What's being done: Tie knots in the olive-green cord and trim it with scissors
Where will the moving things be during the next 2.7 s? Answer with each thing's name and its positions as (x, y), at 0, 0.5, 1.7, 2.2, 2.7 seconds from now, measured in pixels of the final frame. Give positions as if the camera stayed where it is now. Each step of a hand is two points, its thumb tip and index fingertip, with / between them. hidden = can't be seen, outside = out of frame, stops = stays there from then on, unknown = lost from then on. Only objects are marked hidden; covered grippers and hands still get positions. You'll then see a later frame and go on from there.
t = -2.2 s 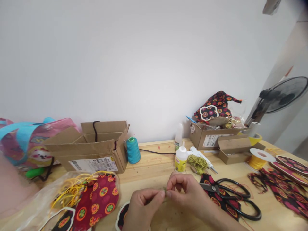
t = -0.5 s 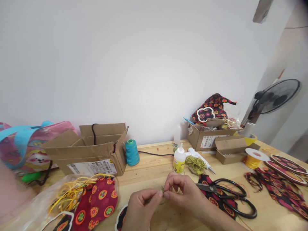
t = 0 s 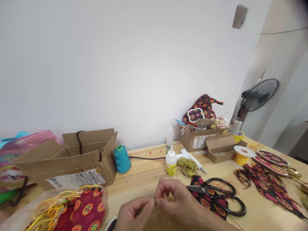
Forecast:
right hand: (159, 200)/(159, 204) (160, 201)/(160, 204) (158, 200)/(160, 203) (159, 200)/(161, 205) (158, 195)/(158, 197)

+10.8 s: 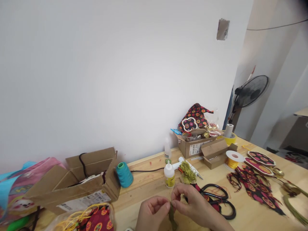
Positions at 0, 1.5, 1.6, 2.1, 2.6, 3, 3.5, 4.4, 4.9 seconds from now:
olive-green cord with tassel: (171, 210) (166, 208) stops
left hand: (172, 201)/(171, 204) (167, 203)/(166, 204) (167, 203)/(166, 203) (166, 202)/(166, 204) (168, 201)/(166, 201) (168, 202)/(167, 202) (166, 202)/(166, 202) (167, 203)/(167, 203) (168, 201)/(165, 200)
right hand: (174, 201)/(173, 205) (171, 200)/(168, 203) (170, 200)/(168, 202) (169, 200)/(168, 203) (168, 199)/(168, 202) (167, 199)/(168, 202) (169, 200)/(168, 201) (167, 201)/(168, 203) (165, 199)/(168, 202)

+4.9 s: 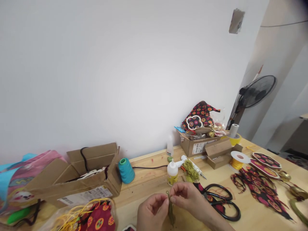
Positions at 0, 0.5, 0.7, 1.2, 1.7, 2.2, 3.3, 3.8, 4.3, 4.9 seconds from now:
olive-green cord with tassel: (170, 206) (167, 202) (167, 202) (166, 201) (166, 202) (166, 202) (166, 199) (166, 201) stops
left hand: (172, 200)/(169, 199) (168, 197)/(165, 196) (167, 195)/(163, 194) (165, 196)/(164, 195) (166, 197)/(164, 195) (166, 197)/(164, 195) (163, 199)/(166, 197) (164, 199)/(167, 197) stops
right hand: (169, 198)/(172, 200) (170, 195)/(171, 199) (171, 192)/(171, 194) (167, 193)/(168, 199) (168, 195)/(169, 199) (168, 194)/(169, 199) (169, 195)/(170, 202) stops

